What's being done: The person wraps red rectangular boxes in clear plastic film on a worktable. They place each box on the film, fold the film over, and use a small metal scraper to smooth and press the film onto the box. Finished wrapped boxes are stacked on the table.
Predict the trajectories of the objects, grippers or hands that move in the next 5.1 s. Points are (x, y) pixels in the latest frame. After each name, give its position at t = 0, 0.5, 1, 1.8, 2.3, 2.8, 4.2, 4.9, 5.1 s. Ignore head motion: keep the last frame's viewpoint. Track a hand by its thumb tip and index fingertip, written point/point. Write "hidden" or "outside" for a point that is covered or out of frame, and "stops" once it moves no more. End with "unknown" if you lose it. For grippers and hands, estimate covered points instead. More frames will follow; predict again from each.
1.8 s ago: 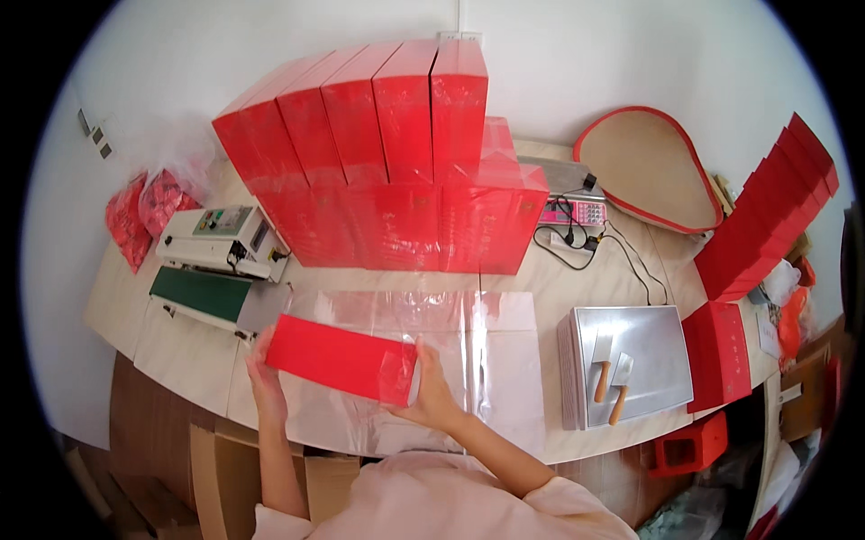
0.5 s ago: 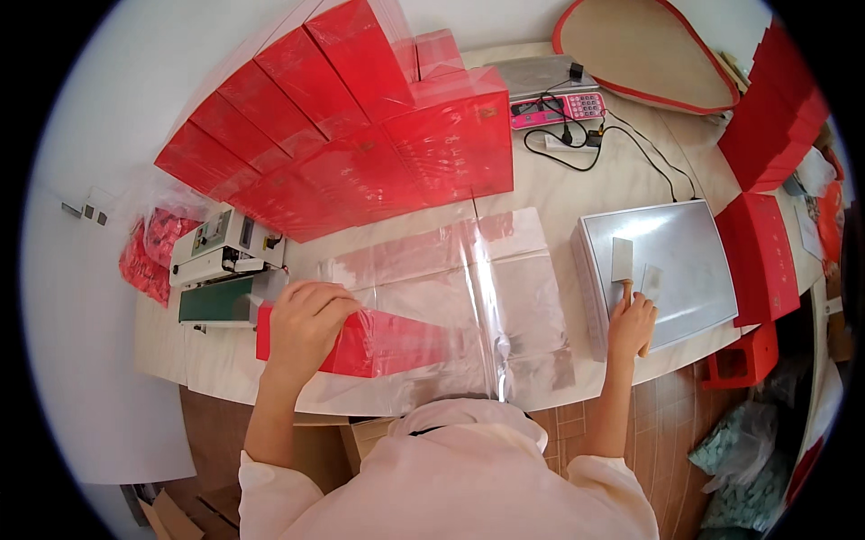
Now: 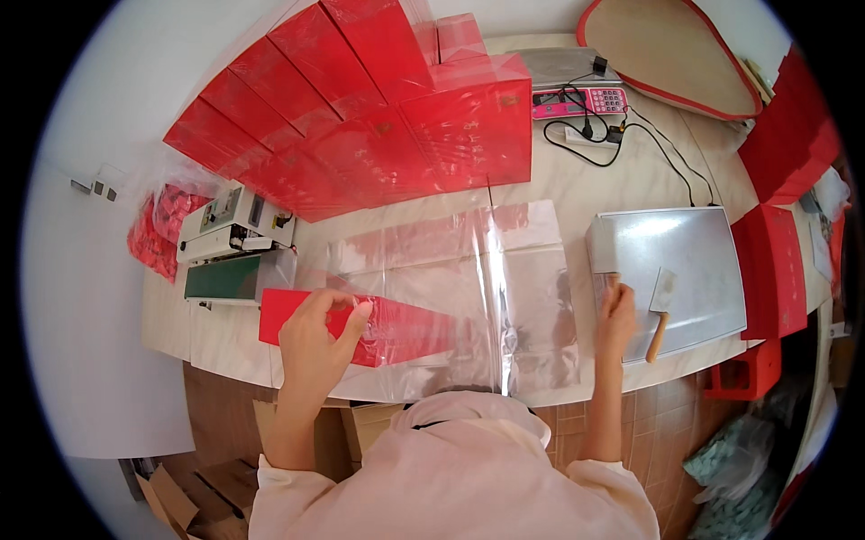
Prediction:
red box wrapped in clear film: (331, 328) (328, 327) (324, 326) (318, 315) (328, 317) (330, 310) (322, 323) (325, 326) (328, 322)
metal scraper with wooden handle: (608, 267) (436, 333) (387, 345) (354, 359) (408, 367) (366, 352) (358, 324) (360, 321) (428, 325)
left hand: (362, 306)/(348, 308) (341, 301)/(329, 306) (340, 319)/(329, 314) (340, 357)/(332, 354) (356, 331)/(347, 326) (339, 308)/(335, 305) (352, 297)/(337, 259) (339, 309)/(337, 310) (272, 312)/(268, 313)
right hand: (607, 291)/(615, 288) (485, 347)/(494, 333) (451, 352)/(458, 345) (424, 363)/(433, 352) (478, 373)/(476, 356) (431, 361)/(433, 344) (420, 326)/(432, 315) (418, 320)/(433, 314) (489, 314)/(497, 310)

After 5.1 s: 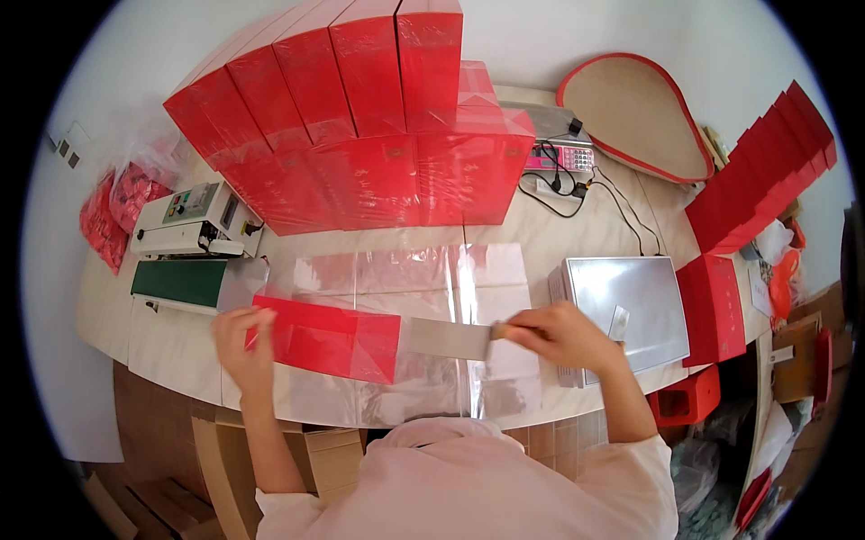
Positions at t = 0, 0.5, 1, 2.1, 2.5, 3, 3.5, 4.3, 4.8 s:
metal scraper with wooden handle: (466, 339) (604, 302) (596, 314) stops
metal scraper with wooden handle: (618, 328) (618, 328) (618, 328) (618, 328) (620, 334) (579, 313) (442, 393) (409, 363) (413, 369)
left hand: (268, 320)/(265, 321) (211, 334)/(217, 323) (244, 314)/(267, 300) (231, 356)/(229, 337) (383, 394)/(371, 381) (366, 360)/(356, 363) (366, 355)/(353, 357) (349, 355)/(351, 353) (344, 360)/(345, 356)
right hand: (508, 332)/(509, 331) (603, 313)/(605, 323) (399, 391)/(416, 343) (540, 321)/(548, 311) (611, 352)/(620, 354) (588, 335)/(590, 331) (484, 411)/(487, 398) (443, 382)/(449, 369) (446, 386)/(455, 377)

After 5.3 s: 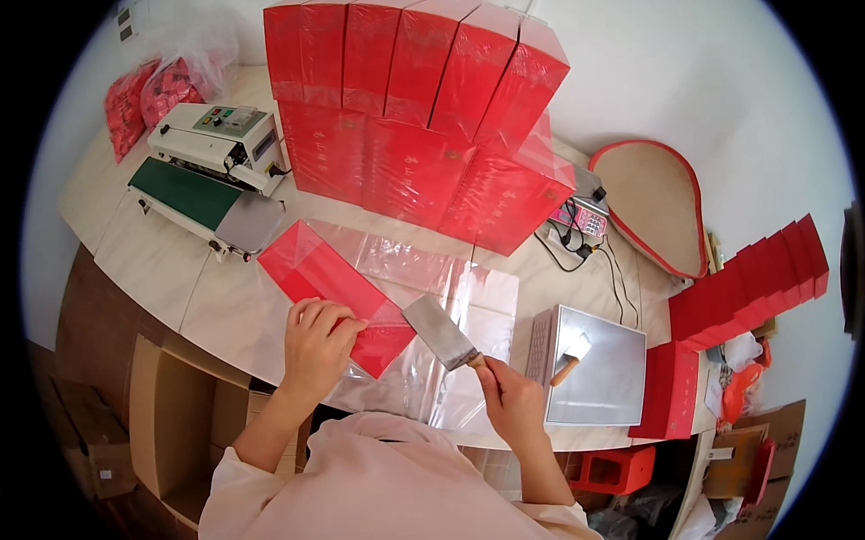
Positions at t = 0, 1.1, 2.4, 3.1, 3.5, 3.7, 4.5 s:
red box wrapped in clear film: (337, 297) (333, 302) (336, 293) (339, 293) (340, 294) (340, 291) (354, 291)
metal scraper with wooden handle: (453, 343) (380, 358) (380, 359) (379, 388) (351, 364) (362, 355) (372, 370)
left hand: (354, 328)/(358, 325) (335, 372)/(342, 359) (353, 346)/(343, 337) (377, 331)/(365, 316) (377, 326)/(365, 315) (354, 282)/(349, 276) (268, 265)/(289, 254)
right hand: (478, 371)/(482, 361) (414, 394)/(423, 377) (415, 392)/(422, 378) (435, 413)/(442, 401) (402, 394)/(411, 383) (409, 388)/(419, 378) (433, 393)/(439, 386)

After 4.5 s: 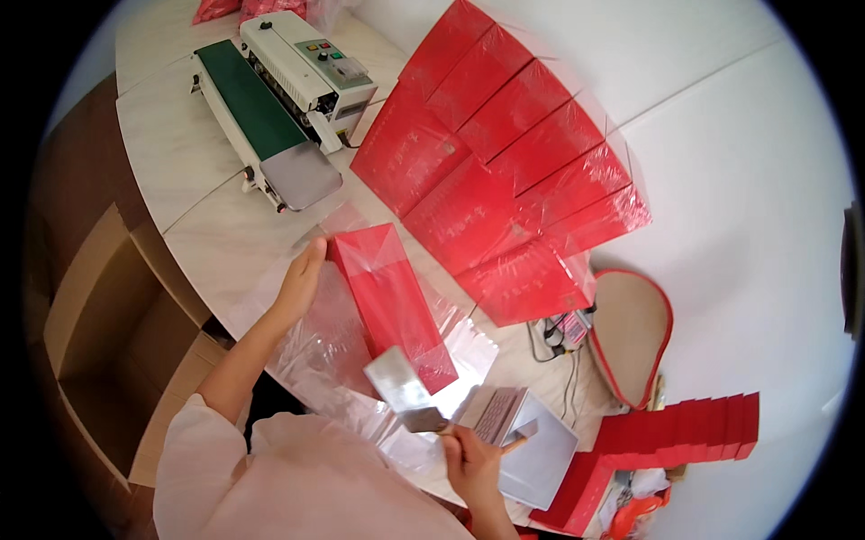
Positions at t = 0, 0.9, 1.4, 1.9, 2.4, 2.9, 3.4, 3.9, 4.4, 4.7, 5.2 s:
red box wrapped in clear film: (388, 308) (357, 325) (372, 318) (382, 322) (389, 322) (383, 319) (386, 320) (379, 319) (346, 305) (328, 296) (344, 299)
metal scraper with wooden handle: (412, 401) (359, 250) (378, 275) (379, 275) (421, 370) (417, 341) (434, 374) (459, 431) (517, 465) (523, 463) (517, 471)
left hand: (318, 240)/(336, 236) (333, 258)/(345, 250) (331, 233)/(351, 231) (335, 239)/(357, 238) (336, 243)/(347, 224) (336, 242)/(347, 218) (328, 246)/(341, 211) (323, 244)/(337, 211) (312, 224)/(326, 201) (295, 219)/(310, 206) (302, 241)/(308, 231)
right hand: (442, 433)/(447, 429) (387, 280)/(406, 287) (405, 306)/(417, 310) (404, 307)/(416, 309) (441, 404)/(452, 408) (428, 370)/(444, 378) (441, 406)/(457, 411) (481, 458)/(489, 458) (515, 471)/(503, 480) (504, 464)/(510, 466) (346, 386)/(399, 356)

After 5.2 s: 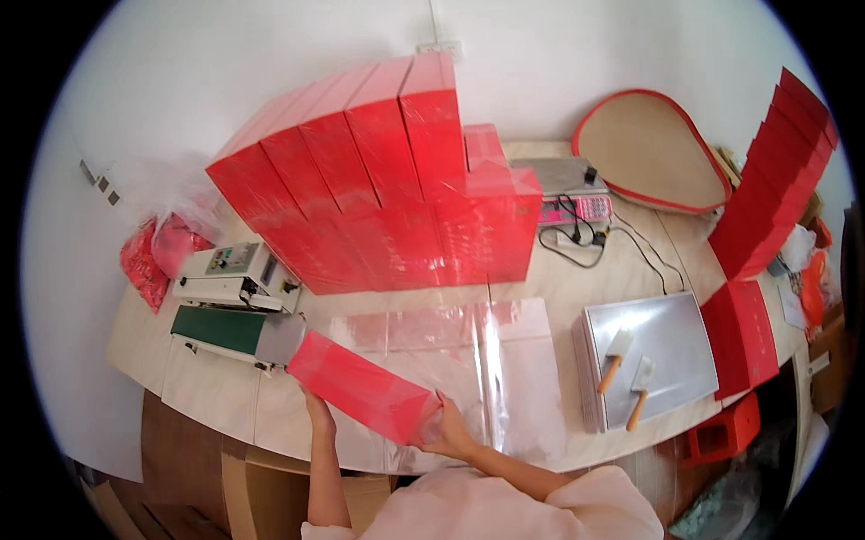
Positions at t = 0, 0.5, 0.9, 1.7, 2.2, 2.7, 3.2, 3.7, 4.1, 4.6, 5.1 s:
red box wrapped in clear film: (362, 387) (547, 290) (529, 123) (492, 123) (488, 113) (492, 134) stops
red box with gold lettering: (742, 335) (742, 335) (742, 335) (742, 335) (742, 335) (742, 335) (742, 335) (742, 335) (742, 335) (744, 336) (744, 399)
left hand: (301, 380)/(310, 366) (424, 327)/(442, 312) (427, 374)/(441, 368) (438, 384)/(450, 380) (431, 409)/(440, 404) (413, 444)/(421, 435) (451, 504)/(459, 497) (527, 521)/(535, 517) (696, 431)/(683, 417) (732, 362)/(705, 359) (736, 434)/(714, 409)
right hand: (416, 443)/(439, 390) (632, 287)/(612, 270) (536, 68)/(573, 68) (510, 149)/(513, 124) (501, 126)/(502, 107) (493, 362)/(500, 351) (517, 489)/(517, 479) (629, 478)/(634, 471) (759, 384)/(767, 381) (761, 369)/(762, 370) (754, 430)/(743, 430)

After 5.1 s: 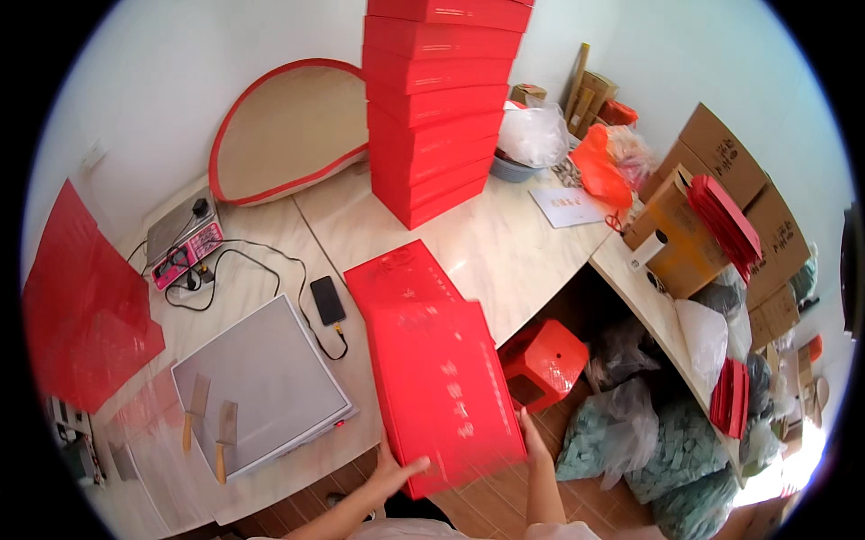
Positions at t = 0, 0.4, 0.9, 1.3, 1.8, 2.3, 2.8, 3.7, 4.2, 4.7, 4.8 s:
red box with gold lettering: (443, 394) (398, 448) (183, 509) (172, 529) (136, 472) (121, 460) (120, 452) (112, 451) stops
clear plastic film sheet: (151, 439) (151, 439) (151, 439) (151, 439) (151, 439) (151, 439) (151, 439) (150, 468) (134, 468) (140, 457) (143, 456)
left hand: (428, 457)/(390, 420) outside/(332, 481) outside outside (156, 516)/(167, 507) (152, 501)/(140, 490) (166, 502)/(146, 488) (146, 490)/(137, 479) (124, 471)/(116, 455) (98, 409)/(90, 393) (91, 401)/(85, 385)
right hand: (521, 408)/(503, 411) (498, 469)/(477, 455) (238, 509)/(239, 484) (171, 511)/(177, 487) (134, 457)/(142, 433) (126, 465)/(119, 433) (130, 462)/(119, 432) (172, 537)/(149, 505) (139, 511)/(129, 504) (140, 518)/(141, 521) (143, 516)/(146, 520)

